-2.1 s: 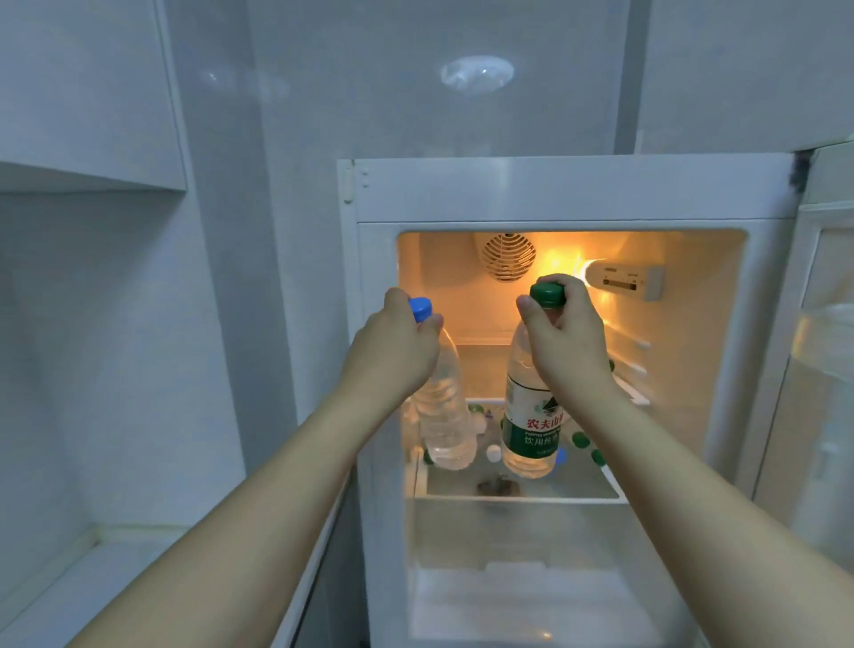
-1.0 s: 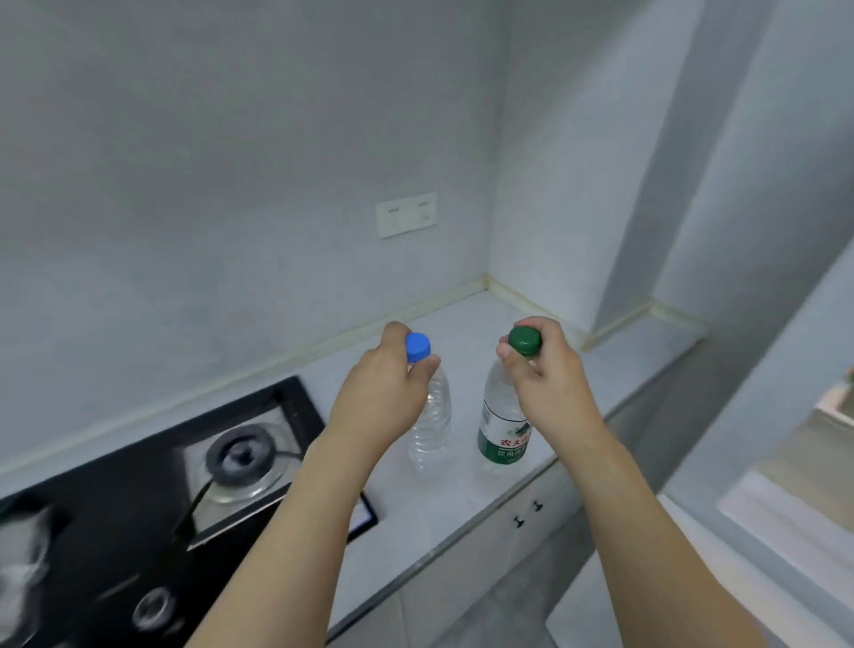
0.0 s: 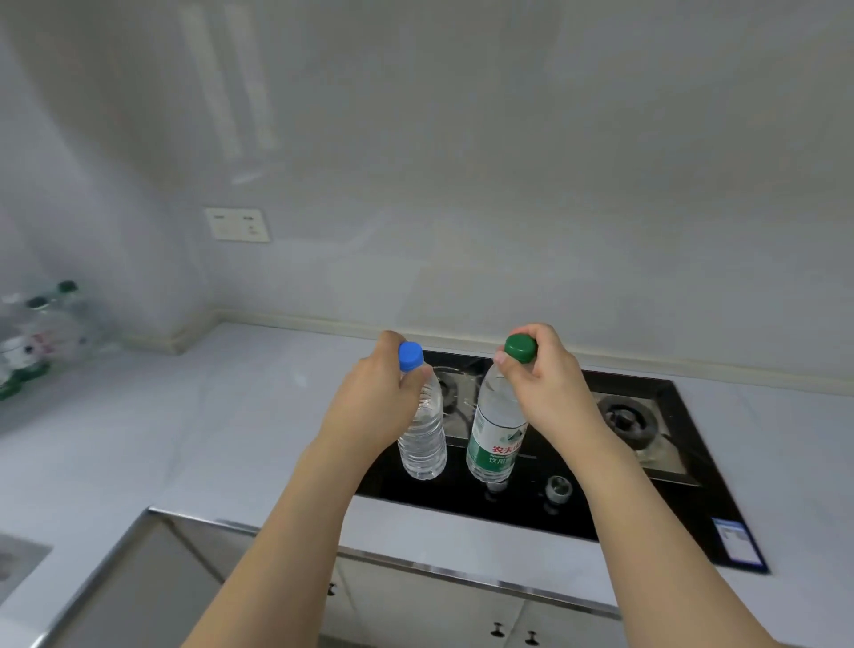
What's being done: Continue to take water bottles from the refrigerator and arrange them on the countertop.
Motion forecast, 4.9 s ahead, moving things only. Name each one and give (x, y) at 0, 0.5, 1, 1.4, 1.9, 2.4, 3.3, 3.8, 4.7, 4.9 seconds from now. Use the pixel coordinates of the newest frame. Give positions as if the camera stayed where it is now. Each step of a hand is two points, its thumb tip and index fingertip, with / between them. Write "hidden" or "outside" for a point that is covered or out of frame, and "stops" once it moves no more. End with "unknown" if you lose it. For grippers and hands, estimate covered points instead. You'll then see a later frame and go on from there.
clear unlabeled bottle with blue cap: (419, 417) (295, 426) (264, 364) (261, 348) (205, 347) (86, 362) (27, 386) (18, 374) (12, 373) (11, 373)
green-capped water bottle with green and white label: (500, 415) (368, 417) (322, 358) (311, 335) (249, 330) (139, 339) (46, 354) (39, 349) stops
left hand: (424, 361)/(408, 357) (270, 368)/(256, 368) (245, 309)/(233, 310) (244, 292)/(233, 293) (179, 290)/(167, 291) (42, 308)/(29, 309) outside outside outside (22, 318)/(16, 303)
right hand: (497, 350)/(509, 337) (337, 354)/(350, 341) (296, 308)/(308, 299) (288, 289)/(298, 282) (218, 290)/(227, 282) (92, 303)/(105, 295) (4, 326)/(10, 317) outside/(2, 312) (30, 321)/(43, 303) (69, 319)/(81, 300)

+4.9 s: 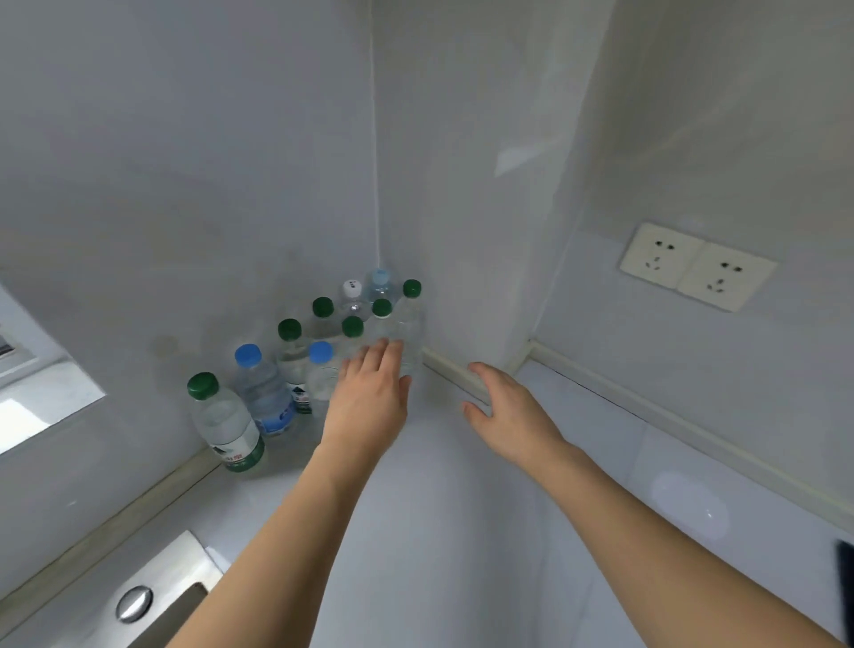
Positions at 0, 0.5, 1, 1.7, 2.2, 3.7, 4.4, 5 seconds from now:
left hand: (405, 373)/(395, 339) (638, 443)/(634, 400) outside unknown
right hand: (464, 398)/(472, 357) (711, 499)/(728, 454) outside unknown

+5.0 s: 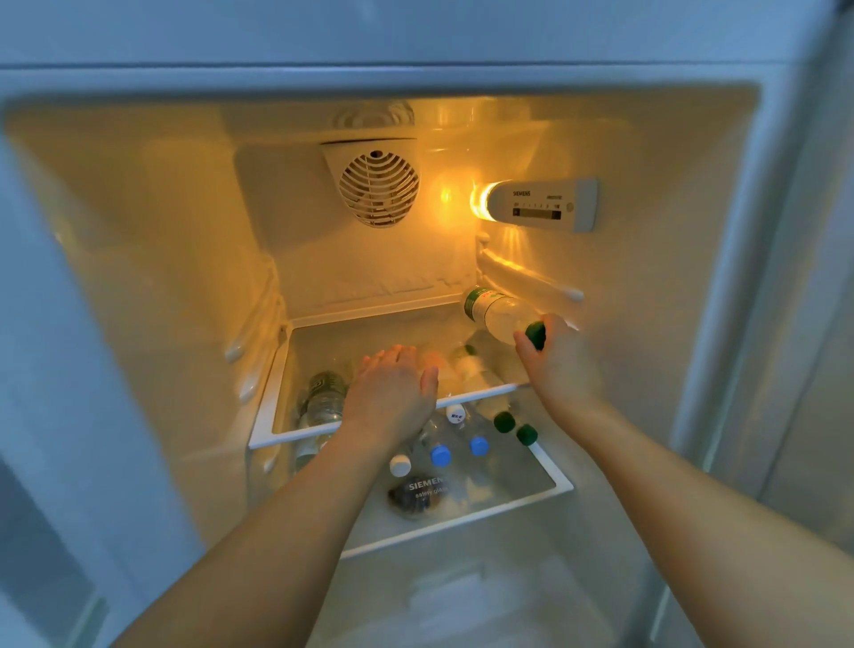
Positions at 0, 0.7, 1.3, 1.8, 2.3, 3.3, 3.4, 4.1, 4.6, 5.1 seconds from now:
green-capped water bottle with green and white label: (504, 317) (588, 398) (599, 608) (576, 535) (584, 550) outside outside outside hidden hidden
water bottle with lighter green cap and green and white label: (484, 389) (484, 389) (484, 389) (484, 389) (500, 417) outside outside hidden hidden hidden
left hand: (431, 364)/(414, 357) (452, 444)/(446, 439) (493, 457)/(492, 462) (511, 409)/(515, 427) (529, 437)/(530, 449) outside outside unknown
right hand: (519, 329)/(532, 343) (614, 312)/(643, 300) (566, 523)/(588, 506) (553, 483)/(574, 469) (569, 498)/(583, 487) outside outside outside unknown

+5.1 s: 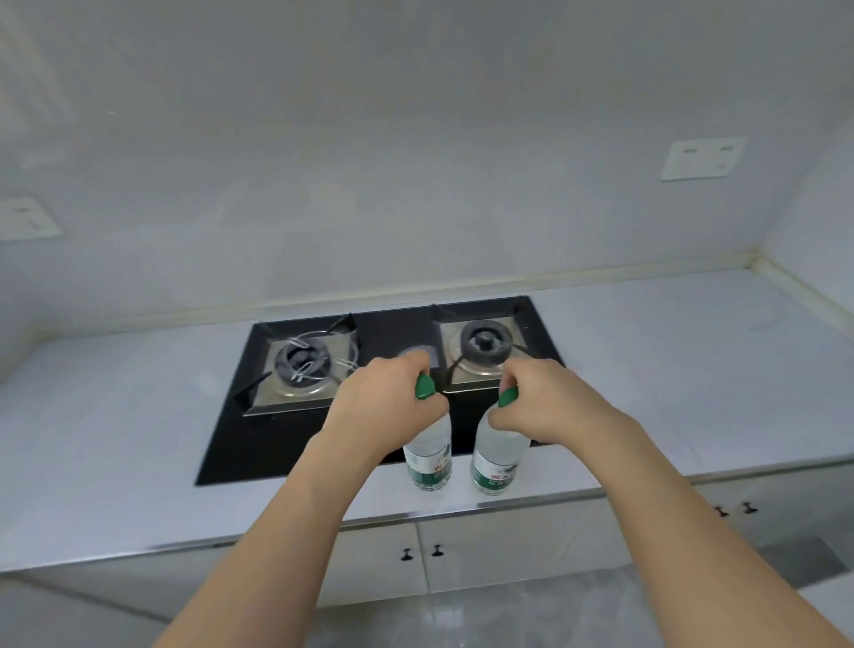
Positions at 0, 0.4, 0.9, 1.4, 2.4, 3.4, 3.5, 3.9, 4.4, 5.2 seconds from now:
green-capped water bottle with green and white label: (498, 448) (290, 471) (112, 481) (18, 430) outside outside outside outside outside hidden
water bottle with lighter green cap and green and white label: (428, 441) (201, 490) (25, 529) outside outside outside outside outside outside hidden
left hand: (435, 389)/(420, 383) (182, 435)/(170, 431) outside outside outside outside outside outside outside (228, 322)/(245, 290)
right hand: (495, 414)/(505, 398) (249, 441)/(268, 416) (56, 453)/(74, 429) outside outside outside outside outside outside (263, 345)/(290, 311)

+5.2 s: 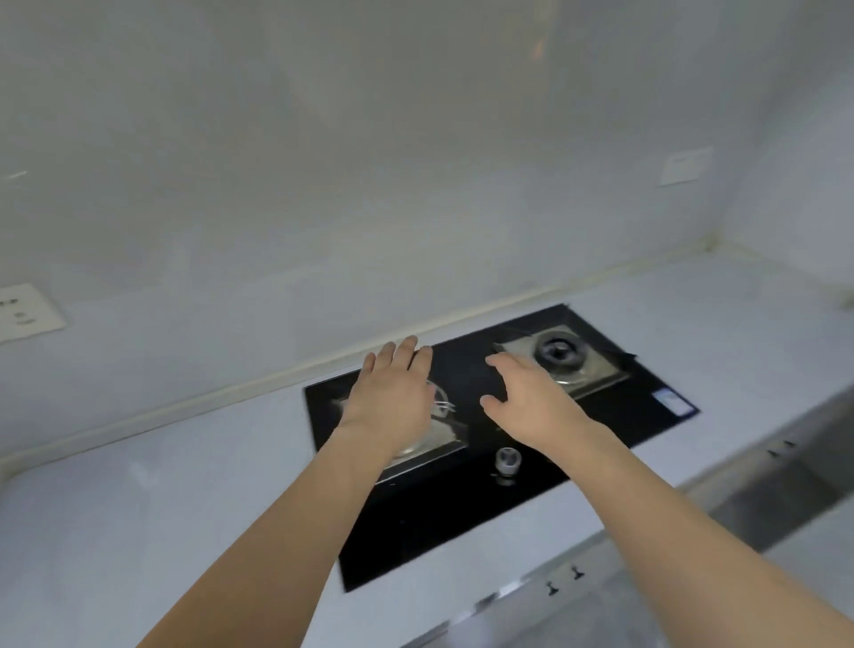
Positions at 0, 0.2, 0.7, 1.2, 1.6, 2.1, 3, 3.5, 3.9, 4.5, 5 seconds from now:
left hand: (430, 377)/(426, 339) (569, 370)/(561, 330) (852, 380)/(849, 335) outside outside outside outside outside outside outside outside
right hand: (485, 393)/(487, 351) (625, 396)/(628, 353) outside outside outside outside outside outside outside outside outside

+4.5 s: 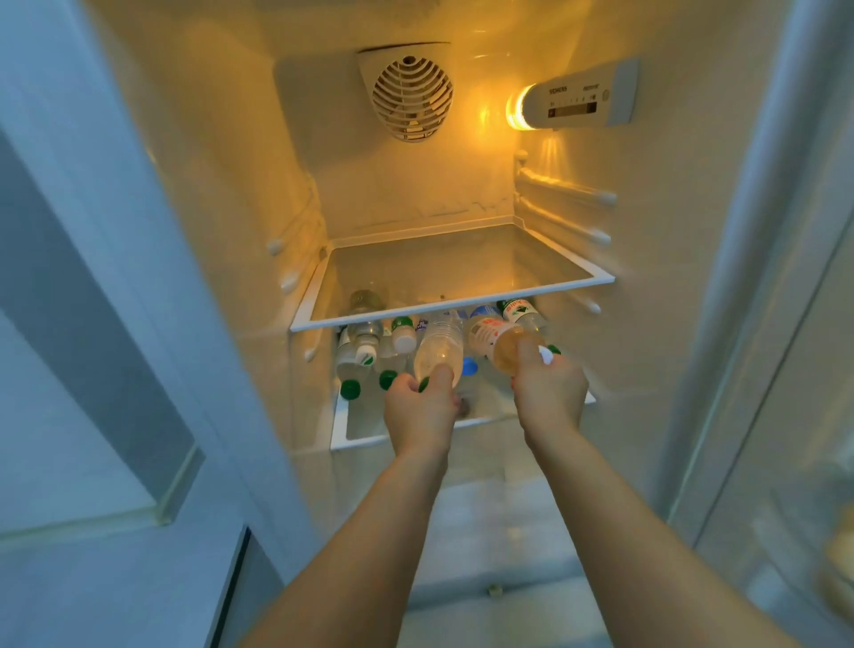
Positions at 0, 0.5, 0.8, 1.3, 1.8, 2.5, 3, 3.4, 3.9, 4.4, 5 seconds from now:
clear unlabeled bottle with green cap: (439, 349) (376, 505) outside outside hidden hidden hidden hidden hidden hidden hidden
amber drink bottle with white cap: (506, 343) (499, 486) outside outside hidden hidden hidden hidden hidden hidden hidden
left hand: (446, 369)/(435, 387) (331, 470)/(315, 473) outside outside unknown
right hand: (531, 337)/(516, 363) (538, 445)/(556, 506) (409, 598)/outside outside unknown

